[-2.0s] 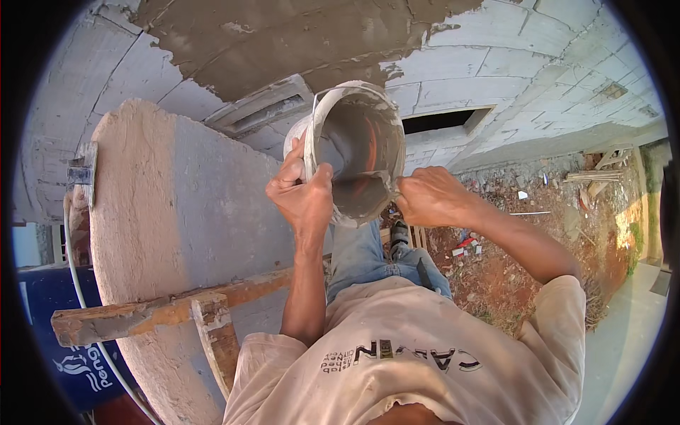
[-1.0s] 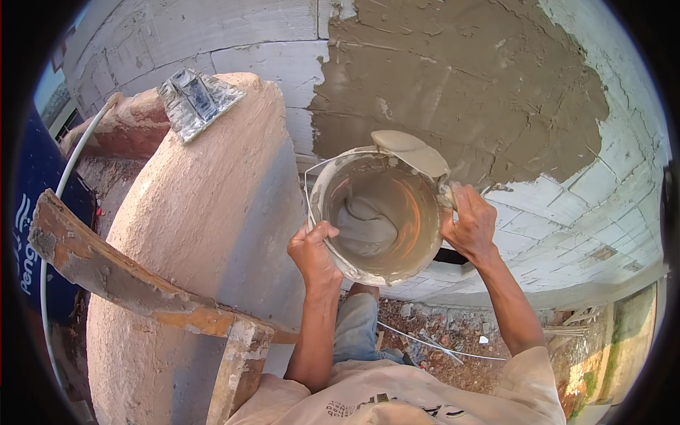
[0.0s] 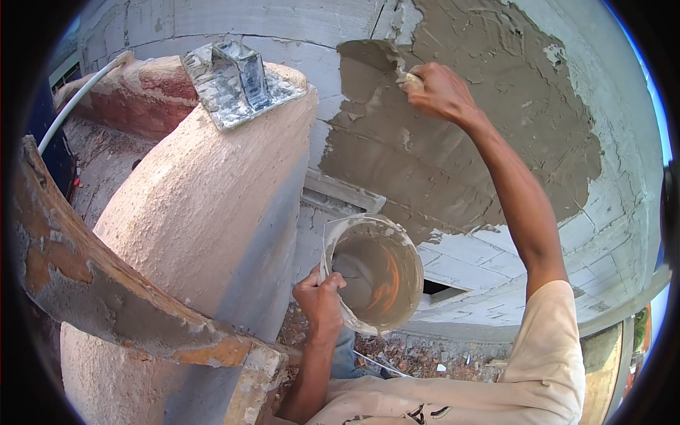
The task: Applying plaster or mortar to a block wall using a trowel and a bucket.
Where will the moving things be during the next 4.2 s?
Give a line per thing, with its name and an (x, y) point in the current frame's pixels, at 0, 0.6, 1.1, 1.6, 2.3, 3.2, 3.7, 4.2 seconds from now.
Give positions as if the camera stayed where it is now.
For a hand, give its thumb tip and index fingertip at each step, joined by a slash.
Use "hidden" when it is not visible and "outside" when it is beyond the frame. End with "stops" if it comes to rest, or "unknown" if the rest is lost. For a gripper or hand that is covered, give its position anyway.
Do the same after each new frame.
white mortar-stained bucket: (372, 273) (370, 281) (365, 278) (367, 270) (365, 269) (331, 283) stops
pointed trowel with wooden handle: (391, 66) (451, 82) (477, 194) (390, 262) (349, 288) (328, 191) (337, 192) (321, 183)
left hand: (338, 275)/(340, 264) (337, 282)/(338, 266) (331, 278)/(336, 267) (340, 268)/(342, 270) (339, 286)/(341, 283) (304, 293)/(299, 274) (309, 294)/(305, 277) (307, 297)/(301, 280)
right hand: (410, 82)/(418, 84) (460, 97)/(459, 103) (485, 220)/(486, 227) (423, 275)/(426, 266) (367, 309)/(366, 299) (332, 196)/(338, 203) (346, 193)/(351, 203) (323, 193)/(337, 204)

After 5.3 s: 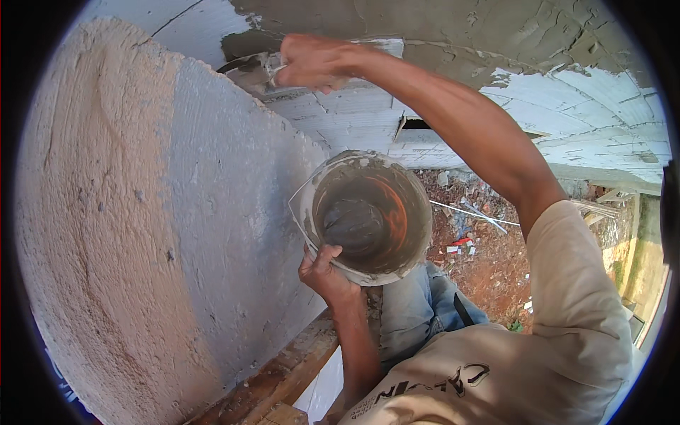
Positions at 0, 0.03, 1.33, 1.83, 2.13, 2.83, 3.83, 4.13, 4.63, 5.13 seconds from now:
white mortar-stained bucket: (365, 218) (367, 216) (368, 218) (375, 216) (375, 215) (383, 210) (427, 194) (445, 200) (475, 181) (485, 199)
pointed trowel with wooden handle: (263, 70) (265, 70) (309, 69) (334, 43) (373, 40) (273, 37) (418, 180) (447, 165) (455, 184) (480, 162)
left hand: (338, 247)/(325, 221) (338, 247)/(326, 220) (341, 242)/(338, 234) (343, 239)/(333, 219) (345, 239)/(338, 224) (352, 230)/(348, 221) (367, 215)/(373, 198) (389, 210)/(395, 191) (432, 189)/(436, 186) (464, 196)/(458, 205)
right hand: (280, 66)/(310, 69) (279, 72)/(308, 74) (330, 71)/(351, 81) (352, 66)/(361, 71) (395, 55)/(405, 64) (294, 34)/(330, 39) (449, 218)/(455, 215) (473, 216)/(479, 210) (488, 219)/(495, 211) (496, 195)/(503, 184)

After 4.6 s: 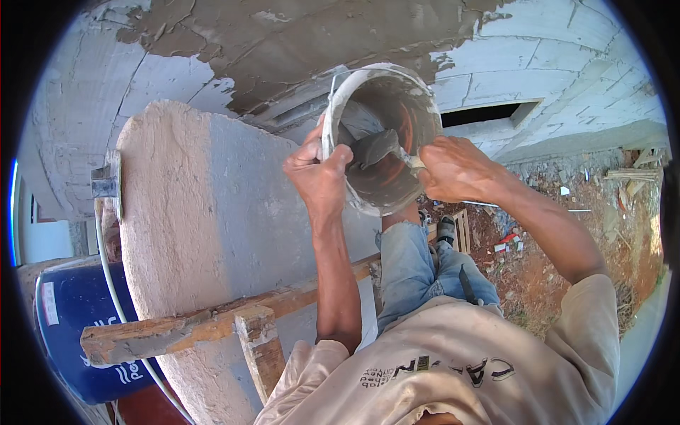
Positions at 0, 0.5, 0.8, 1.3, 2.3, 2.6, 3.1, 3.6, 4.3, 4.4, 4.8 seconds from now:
white mortar-stained bucket: (380, 138) (382, 145) (361, 140) (361, 136) (374, 142) (342, 141) (340, 160) (361, 183) (360, 188) (362, 188) (358, 194)
pointed trowel with wooden handle: (393, 151) (415, 131) (439, 143) (435, 102) (408, 153) (408, 120) (268, 85) (284, 103) (258, 85) (280, 87) (203, 39)
left hand: (349, 150)/(350, 148) (365, 147)/(365, 154) (325, 151)/(327, 145) (326, 150)/(325, 137) (343, 170)/(340, 159) (311, 169)/(303, 154) (315, 189)/(305, 172) (333, 212)/(327, 195) (335, 215)/(329, 202) (337, 215)/(331, 202) (333, 219)/(327, 207)
right hand: (430, 171)/(440, 166) (435, 152)/(445, 143) (469, 168)/(467, 153) (472, 117)/(464, 96) (428, 182)/(425, 171) (431, 147)/(435, 139) (275, 81)/(292, 81) (294, 105)/(308, 101) (275, 85)/(294, 83) (292, 89)/(310, 85) (214, 37)/(236, 34)

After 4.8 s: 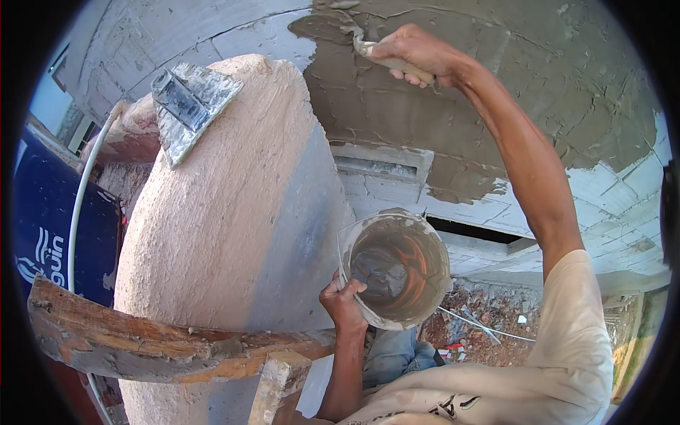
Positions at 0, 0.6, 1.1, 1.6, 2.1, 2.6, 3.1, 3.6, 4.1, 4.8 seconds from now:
white mortar-stained bucket: (395, 269) (401, 276) (395, 276) (395, 280) (391, 278) (391, 277) (392, 283) (407, 260) (432, 243) (433, 228)
pointed trowel with wooden handle: (359, 42) (392, 89) (412, 60) (404, 139) (367, 126) (391, 125) (440, 51) (478, 252) (451, 278) (472, 277)
left hand: (360, 281)/(359, 268) (363, 287)/(361, 270) (359, 287)/(361, 280) (361, 290)/(362, 278) (358, 290)/(359, 283) (358, 288)/(359, 282) (357, 293)/(357, 286) (373, 263)/(376, 259) (400, 246)/(400, 227) (391, 233)/(388, 199)
right hand: (373, 51)/(388, 64) (412, 109)/(423, 117) (443, 72)/(448, 86) (425, 151)/(431, 155) (386, 137)/(400, 139) (416, 140)/(424, 145) (465, 65)/(462, 78) (505, 268)/(507, 264) (475, 308)/(478, 304) (502, 296)/(481, 302)

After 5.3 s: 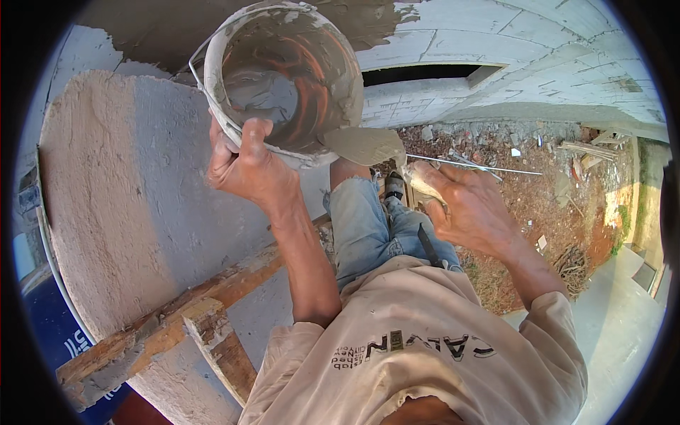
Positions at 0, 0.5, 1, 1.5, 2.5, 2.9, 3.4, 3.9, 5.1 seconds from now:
white mortar-stained bucket: (283, 84) (327, 99) (309, 83) (289, 135) (300, 155) (306, 161) (312, 157) (303, 151) (363, 85)
pointed trowel with wooden handle: (391, 157) (373, 73) (326, 40) (149, 5) (96, 16) hidden hidden outside (355, 89)
left hand: (258, 123)/(258, 114) (286, 136)/(291, 133) (274, 110)/(277, 103) (254, 160)/(249, 143) (275, 172)/(276, 164) (280, 177)/(281, 170) (283, 172)/(278, 154) (268, 175)/(264, 161) (297, 68)/(300, 55)
right hand: (435, 193)/(424, 157) (437, 95)/(415, 66) (406, 41)/(366, 10) outside (108, 2)/outside unknown

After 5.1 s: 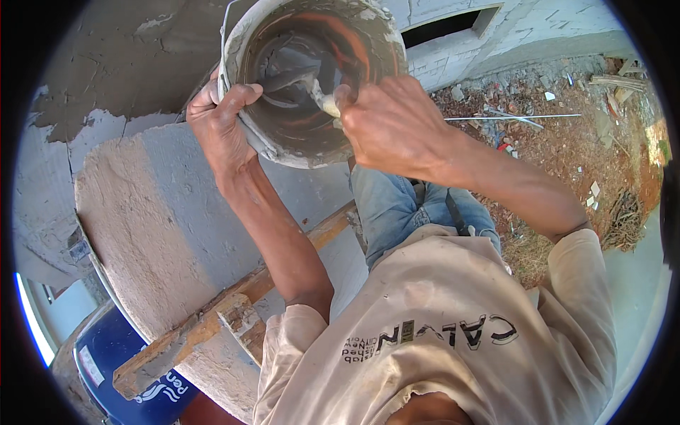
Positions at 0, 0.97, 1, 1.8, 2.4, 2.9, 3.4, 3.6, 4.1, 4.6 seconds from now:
white mortar-stained bucket: (313, 79) (300, 69) (296, 69) (292, 70) (291, 69) (282, 76) (291, 83) (283, 90) (314, 84) (256, 93)
pointed trowel with wooden handle: (308, 85) (313, 81) (315, 85) (300, 34) (310, 31) (332, 62) (327, 40) (345, 65) (352, 128) (298, 87)
left hand: (249, 89)/(244, 79) (235, 77)/(233, 70) (233, 79)/(229, 72) (229, 83)/(225, 67) (241, 81)/(234, 59) (234, 98)/(233, 118) (247, 102)/(247, 119) (257, 114)/(254, 134) (300, 140)/(289, 159) (234, 136)/(221, 126)
right hand: (374, 121)/(375, 121) (374, 93)/(353, 65) (376, 103)/(356, 79) (378, 78)/(375, 69) (383, 81)/(368, 59) (408, 81)/(402, 65) (384, 33)/(366, 11) (403, 70)/(383, 46) (388, 146)/(378, 120) (340, 108)/(333, 84)

